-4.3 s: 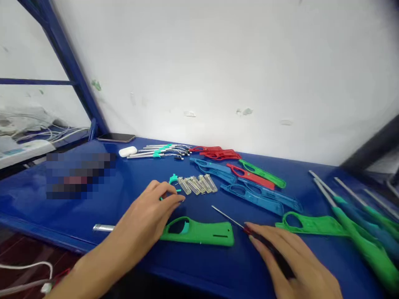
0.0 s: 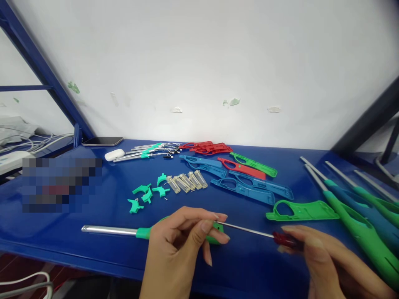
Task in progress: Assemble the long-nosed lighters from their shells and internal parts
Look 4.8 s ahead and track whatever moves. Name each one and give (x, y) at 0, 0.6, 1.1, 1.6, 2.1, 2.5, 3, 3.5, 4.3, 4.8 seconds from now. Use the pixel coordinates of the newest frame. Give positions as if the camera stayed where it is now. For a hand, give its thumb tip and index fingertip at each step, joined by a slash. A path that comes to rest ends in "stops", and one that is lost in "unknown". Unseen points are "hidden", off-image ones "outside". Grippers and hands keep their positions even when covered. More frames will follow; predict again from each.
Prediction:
red-handled screwdriver: (277, 238) (285, 240) (259, 220) (242, 213) (234, 214) (238, 215) (260, 222) (257, 237) (266, 232) (265, 232)
green long-nosed lighter: (146, 233) (146, 233) (156, 231) (157, 231) (157, 232) (160, 234) (170, 244) stops
left hand: (214, 213)/(221, 221) (207, 227)/(221, 232) (215, 219)/(226, 227) (215, 222)/(228, 230) (220, 232)/(230, 229) (226, 240)/(235, 229) (235, 254)/(247, 241) (236, 252)/(247, 244) (236, 250)/(243, 239) (239, 252)/(245, 240)
right hand: (298, 236)/(294, 232) (305, 238)/(311, 232) (264, 212)/(264, 208) (243, 205)/(231, 190) (232, 206)/(219, 191) (237, 206)/(218, 184) (242, 219)/(239, 212) (252, 229)/(240, 227) (255, 221)/(242, 200) (257, 226)/(244, 218)

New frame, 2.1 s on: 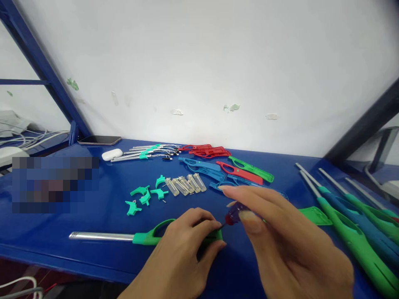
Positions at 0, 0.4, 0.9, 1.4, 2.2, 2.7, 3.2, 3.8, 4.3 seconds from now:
red-handled screwdriver: (231, 218) (235, 219) (255, 227) (252, 240) (259, 235) (257, 236) (260, 237) stops
green long-nosed lighter: (156, 236) (159, 237) (169, 248) stops
left hand: (218, 237)/(228, 233) (224, 244)/(233, 233) (232, 259)/(245, 245) (234, 256)/(245, 249) (233, 255)/(241, 244) (236, 256)/(243, 245) (235, 256)/(243, 244) (234, 254)/(244, 245) (236, 257)/(243, 247)
right hand: (233, 211)/(221, 196) (238, 211)/(221, 189) (243, 225)/(241, 217) (252, 235)/(242, 233) (256, 226)/(243, 206) (258, 231)/(246, 223) (272, 234)/(255, 219) (261, 228)/(260, 222) (271, 234)/(252, 216)

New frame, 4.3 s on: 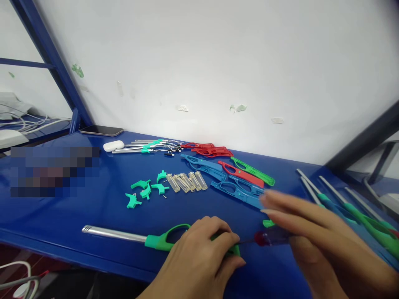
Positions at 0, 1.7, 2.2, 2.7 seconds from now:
red-handled screwdriver: (260, 239) (244, 227) stops

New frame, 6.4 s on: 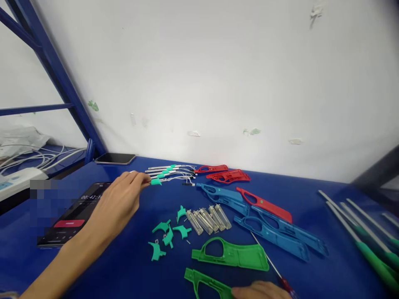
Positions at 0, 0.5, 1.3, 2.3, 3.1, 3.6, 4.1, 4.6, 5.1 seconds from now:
metal nozzle tube with teal collar and wires: (156, 182) (170, 292) (174, 297) outside (130, 284) stops
teal plastic trigger: (156, 251) (156, 251) (156, 251) (156, 251) (156, 251) (159, 252) (183, 280) outside outside
left hand: (146, 183)/(148, 185) (147, 285)/(165, 284) (151, 292)/(170, 293) outside/(196, 298) (161, 242)/(164, 231) (160, 248)/(160, 251) unknown

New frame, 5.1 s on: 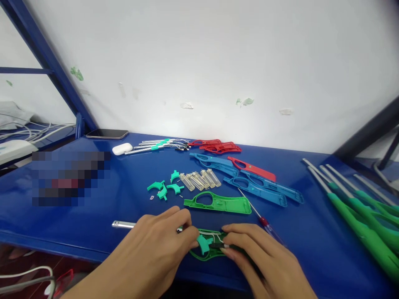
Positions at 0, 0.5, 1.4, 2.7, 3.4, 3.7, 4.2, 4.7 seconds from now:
green lighter shell half: (221, 242) (221, 242) (222, 243) (221, 247) (221, 247) (223, 246) (221, 245) (209, 253)
metal nozzle tube with teal collar and wires: (126, 224) (126, 224) (126, 224) (130, 222) (133, 221) (144, 224) (165, 231) (165, 231)
left hand: (173, 239)/(193, 248) (185, 242)/(194, 251) (172, 237)/(203, 242) (196, 258)/(198, 261) (196, 261)/(199, 258) (185, 225)/(192, 219) (151, 195)/(153, 197) (149, 191)/(149, 202)
right hand: (229, 248)/(222, 247) (225, 252)/(221, 247) (226, 256)/(222, 248) (228, 259)/(223, 258) (227, 257)/(223, 258) (231, 256)/(228, 241) (242, 243)/(236, 234) (186, 179)/(191, 180)

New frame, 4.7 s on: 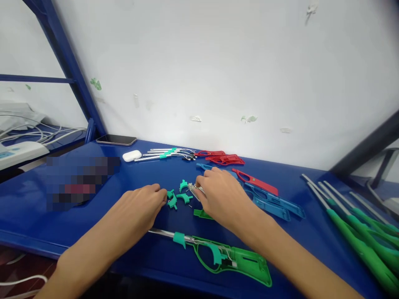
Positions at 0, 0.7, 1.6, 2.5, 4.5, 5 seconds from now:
metal nozzle tube with teal collar and wires: (180, 239) (180, 239) (180, 239) (180, 239) hidden (165, 231)
clear gas cartridge: hidden (216, 191) (222, 212) (213, 217) (257, 246) (250, 248)
small pale valve clip: hidden (184, 190) (200, 201) (200, 220) (239, 238) (235, 244)
left hand: (160, 199)/(159, 210) (182, 188)/(185, 186) (201, 198)/(200, 202) (192, 208)/(162, 235) unknown
right hand: (196, 189)/(200, 190) (220, 196)/(213, 191) (218, 216)/(207, 212) (224, 211)/(203, 213) (252, 258)/(246, 235) (262, 262)/(245, 250)

